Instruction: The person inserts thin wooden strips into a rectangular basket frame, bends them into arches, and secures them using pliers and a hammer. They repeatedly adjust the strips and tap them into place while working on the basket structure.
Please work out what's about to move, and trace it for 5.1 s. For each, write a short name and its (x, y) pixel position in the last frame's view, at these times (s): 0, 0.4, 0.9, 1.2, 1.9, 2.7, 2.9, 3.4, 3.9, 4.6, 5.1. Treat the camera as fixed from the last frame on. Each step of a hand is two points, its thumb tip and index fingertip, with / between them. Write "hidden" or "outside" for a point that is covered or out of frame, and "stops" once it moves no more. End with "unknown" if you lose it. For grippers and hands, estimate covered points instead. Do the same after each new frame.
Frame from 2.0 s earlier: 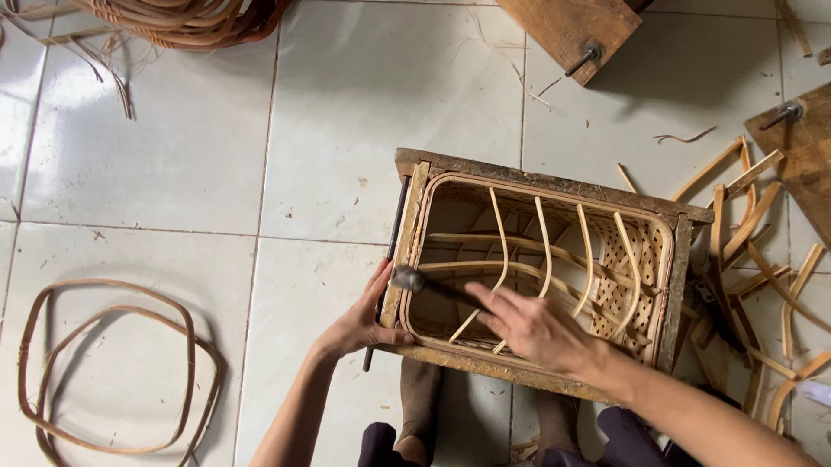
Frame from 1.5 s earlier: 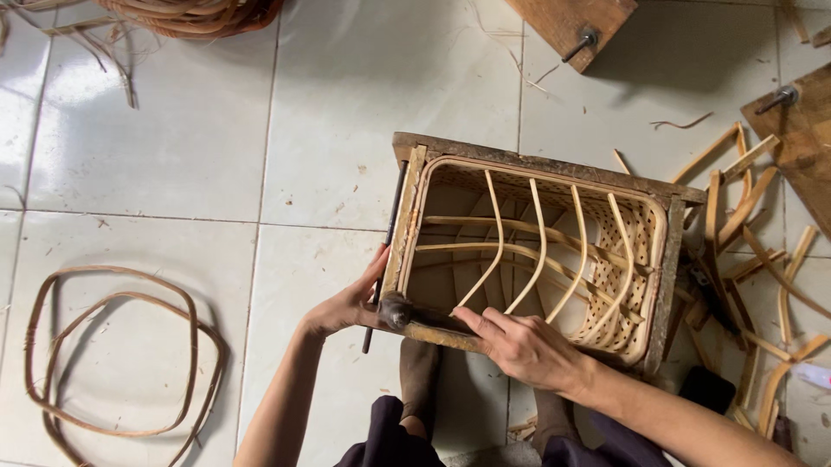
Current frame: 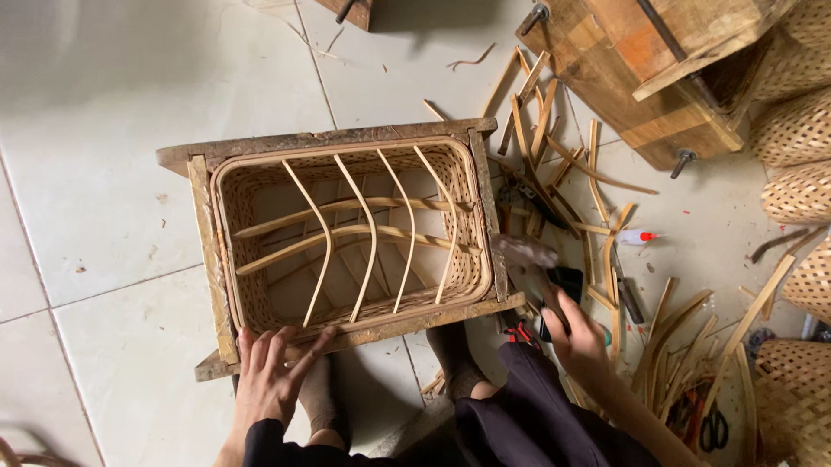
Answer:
hammer with dark handle: (540, 276) (535, 279) (515, 191) (493, 161) (358, 148) (539, 150) (540, 151) (544, 164) stops
red-handled pliers: (519, 335) (519, 335) (519, 335) (519, 335) (519, 335) (519, 335) (519, 335) (506, 328) (498, 352) (503, 259) (460, 216)
left hand: (288, 367)/(328, 326) (288, 366)/(327, 329) (289, 369)/(325, 332) (291, 370)/(324, 332) (293, 358)/(330, 322) (287, 367)/(297, 346) (276, 367)/(284, 345) (278, 327)/(284, 301) (321, 236)/(328, 221) (420, 234)/(448, 217) (436, 162)/(446, 150)
right hand: (549, 312)/(557, 285) (547, 317)/(553, 291) (527, 230)/(535, 207) (506, 197)/(514, 175) (386, 176)/(380, 153) (538, 180)/(550, 157) (540, 183)/(550, 159) (485, 336)/(489, 330) (487, 366)/(500, 343) (491, 286)/(461, 266) (448, 230)/(423, 235)

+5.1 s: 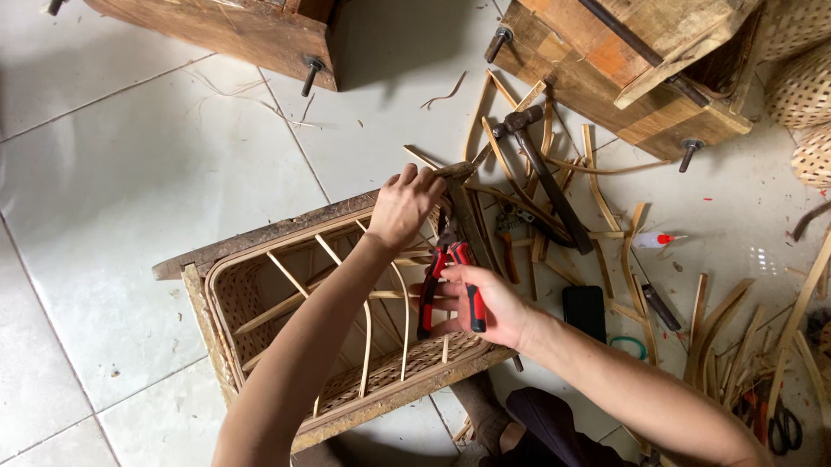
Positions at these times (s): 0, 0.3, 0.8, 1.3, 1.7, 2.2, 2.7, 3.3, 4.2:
red-handled pliers: (449, 269) (445, 260) (448, 264) (472, 260) (462, 246) (463, 243) (349, 262) (262, 263) (265, 277)
left hand: (427, 198)/(435, 184) (432, 206)/(437, 197) (430, 210)/(430, 203) (401, 206)/(400, 200) (380, 224)/(400, 198) (387, 233)/(404, 189) (240, 292)/(220, 269) (252, 251)/(231, 236) (246, 269)/(224, 249)
right hand: (448, 271)/(424, 279) (445, 261)/(431, 268) (447, 251)/(431, 266) (461, 263)/(450, 274) (451, 253)/(451, 265) (454, 244)/(459, 260) (375, 274)/(379, 270) (305, 264)/(315, 256) (316, 281)/(322, 267)

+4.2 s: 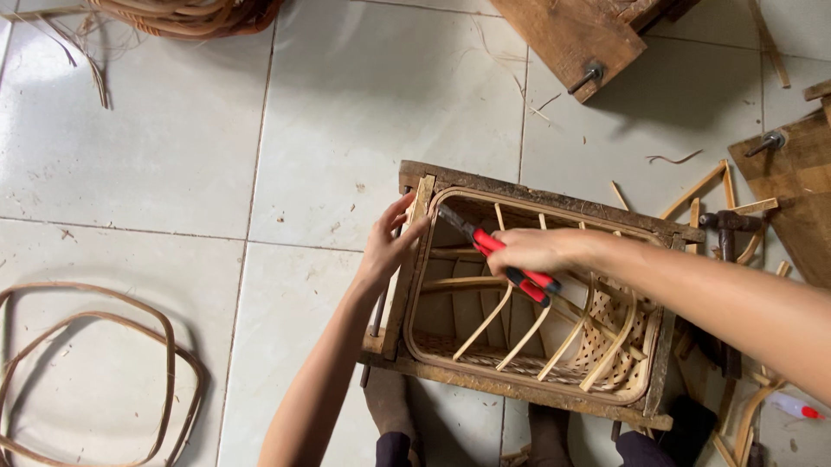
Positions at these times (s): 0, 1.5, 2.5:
red-handled pliers: (495, 253) (474, 288) (470, 336)
left hand: (430, 224)/(409, 195) (425, 284)/(409, 243) (424, 323)/(404, 271)
right hand: (493, 274)/(497, 263) (500, 307)/(483, 284) (507, 360)/(490, 342)

